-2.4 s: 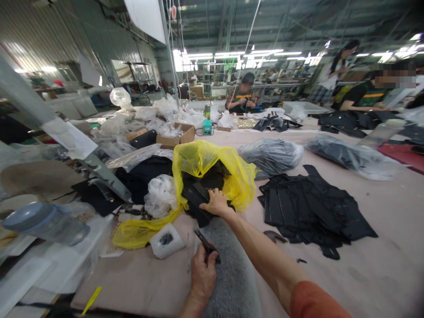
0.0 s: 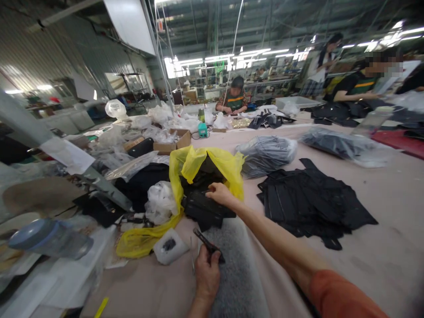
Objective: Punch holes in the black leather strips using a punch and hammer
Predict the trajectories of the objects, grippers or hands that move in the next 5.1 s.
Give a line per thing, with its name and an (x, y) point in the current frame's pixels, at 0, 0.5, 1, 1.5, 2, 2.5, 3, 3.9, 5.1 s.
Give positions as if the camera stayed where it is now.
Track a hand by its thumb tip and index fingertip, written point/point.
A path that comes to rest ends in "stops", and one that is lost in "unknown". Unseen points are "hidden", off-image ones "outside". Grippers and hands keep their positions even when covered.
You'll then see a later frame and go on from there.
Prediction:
metal hole punch: (209, 246) (208, 244) (208, 244) (211, 246) (227, 241) (229, 243) (233, 244) (240, 244) (242, 247)
red-handled claw hammer: (294, 274) (294, 274) (294, 274) (294, 274) (294, 274) (294, 274) (294, 274) (299, 291) (312, 247)
black leather strip: hidden (204, 200) (240, 239) (248, 281) (249, 282) (252, 282) (253, 282) (255, 292) (255, 292)
left hand: (216, 251)/(216, 247) (216, 250)/(216, 247) (218, 252)/(216, 246) (221, 254)/(219, 248) (237, 248)/(237, 243) (240, 249)/(240, 244) (243, 250)/(244, 246) (243, 252)/(246, 250) (242, 252)/(245, 253)
right hand: (206, 193)/(207, 187) (211, 207)/(214, 197) (238, 257)/(246, 234) (251, 290)/(256, 268) (252, 290)/(256, 266) (258, 286)/(254, 264) (258, 286)/(254, 263) (289, 280)/(289, 283) (339, 270)/(335, 280)

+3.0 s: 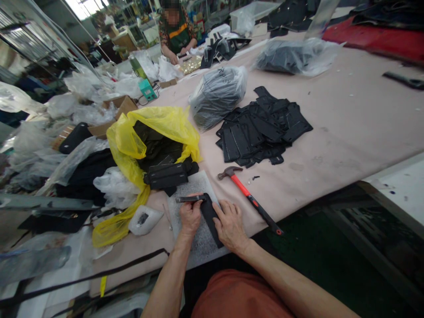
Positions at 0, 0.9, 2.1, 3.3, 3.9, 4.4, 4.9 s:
metal hole punch: (191, 199) (199, 195) (201, 196) (180, 198) (190, 204) (190, 203) (201, 202)
red-handled claw hammer: (249, 196) (251, 206) (237, 177) (253, 195) stops
black leather strip: (211, 218) (213, 225) (213, 225) (207, 209) (203, 196) (199, 189) (199, 187)
left hand: (200, 199)/(201, 196) (202, 200)/(205, 197) (202, 200)/(205, 200) (192, 200)/(193, 197) (199, 207)/(201, 203) (200, 206)/(202, 202) (204, 205)/(207, 200)
right hand: (217, 219)/(213, 204) (239, 204)/(240, 205) (233, 193)/(239, 200) (207, 227)/(203, 203) (214, 222)/(209, 201) (210, 212)/(207, 195) (213, 209)/(209, 194)

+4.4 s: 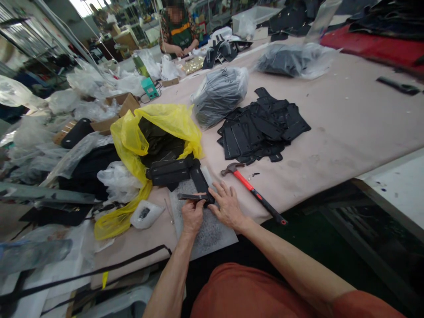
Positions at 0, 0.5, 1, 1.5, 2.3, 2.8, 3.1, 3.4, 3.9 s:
metal hole punch: (193, 197) (203, 197) (203, 193) (205, 193) (204, 195) (203, 194) (196, 193) (185, 199) (186, 197)
red-handled claw hammer: (253, 190) (253, 190) (254, 197) (251, 194) (244, 187) (253, 193) stops
left hand: (203, 199)/(204, 196) (206, 199)/(209, 195) (206, 200)/(209, 196) (206, 201)/(209, 197) (206, 201)/(209, 197) (206, 199)/(209, 195) (203, 196)/(204, 193) (194, 201)/(196, 198) (195, 200)/(197, 197)
right hand: (212, 206)/(209, 189) (215, 203)/(211, 189) (243, 193)/(244, 192) unknown

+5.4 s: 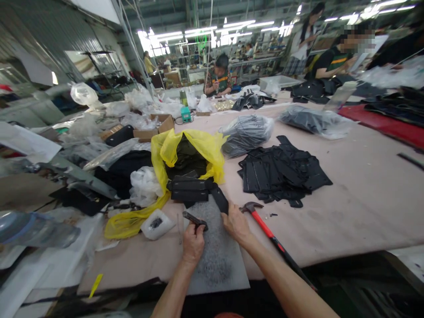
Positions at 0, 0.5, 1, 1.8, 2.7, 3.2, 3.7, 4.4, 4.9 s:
metal hole punch: (195, 220) (195, 220) (195, 219) (213, 210) (205, 207) (211, 212) (219, 213) stops
red-handled claw hammer: (272, 238) (272, 238) (272, 238) (272, 238) (272, 238) (272, 238) (272, 238) (271, 246) (268, 228)
black leather strip: hidden hidden (199, 198) (227, 244) (224, 242) (223, 242) (225, 243) (227, 247) (227, 247)
left hand: (201, 226)/(203, 223) (202, 227)/(203, 222) (202, 226)/(202, 221) (221, 215)/(222, 213) (216, 212)/(218, 211) (220, 216)/(221, 214) (222, 216)/(223, 214) stops
right hand: (224, 214)/(227, 202) (231, 186)/(232, 178) (212, 202)/(211, 198) (243, 262)/(239, 240) (225, 247)/(225, 223) (225, 246)/(225, 223) (225, 245)/(225, 222) (263, 237)/(265, 241) unknown

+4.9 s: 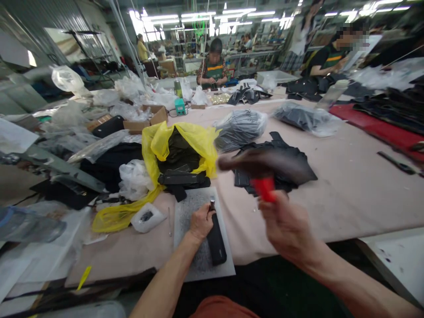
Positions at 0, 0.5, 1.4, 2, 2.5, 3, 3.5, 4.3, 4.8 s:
metal hole punch: (212, 205) (211, 206) (209, 206) (196, 207) (196, 204) (200, 210) (201, 212) (211, 213) (214, 211)
red-handled claw hammer: (255, 220) (250, 195) (264, 224) (264, 224) (264, 224) (264, 224) (264, 224) (261, 216) (289, 187)
black leather strip: (216, 238) (216, 238) (216, 238) (214, 231) (209, 205) (209, 201) stops
left hand: (212, 210)/(214, 209) (211, 210)/(213, 210) (213, 209)/(215, 204) (204, 212)/(206, 210) (203, 209)/(205, 207) (208, 215)/(211, 212) (211, 216)/(212, 213) (213, 219)/(217, 215) (213, 220)/(216, 217)

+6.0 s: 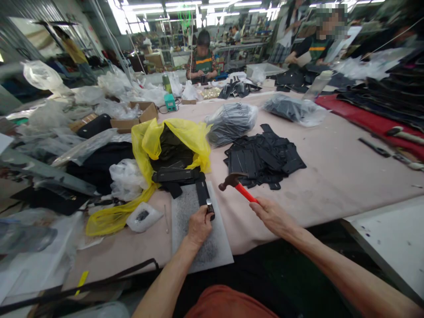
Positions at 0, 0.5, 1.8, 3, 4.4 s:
metal hole punch: (209, 208) (204, 206) (177, 209) (181, 205) (195, 202)
red-handled claw hammer: (252, 200) (250, 215) stops
black leather strip: (204, 197) (204, 196) (245, 159) hidden hidden
black leather strip: hidden hidden hidden (213, 211) (211, 227)
left hand: (210, 214)/(212, 212) (208, 211)/(210, 208) (186, 210)/(188, 209) (189, 209)/(190, 208) (205, 205)/(206, 204)
right hand: (252, 205)/(257, 214) (216, 215)/(210, 204) (244, 170)/(246, 163) (217, 217)/(217, 204) (210, 235)/(212, 213)

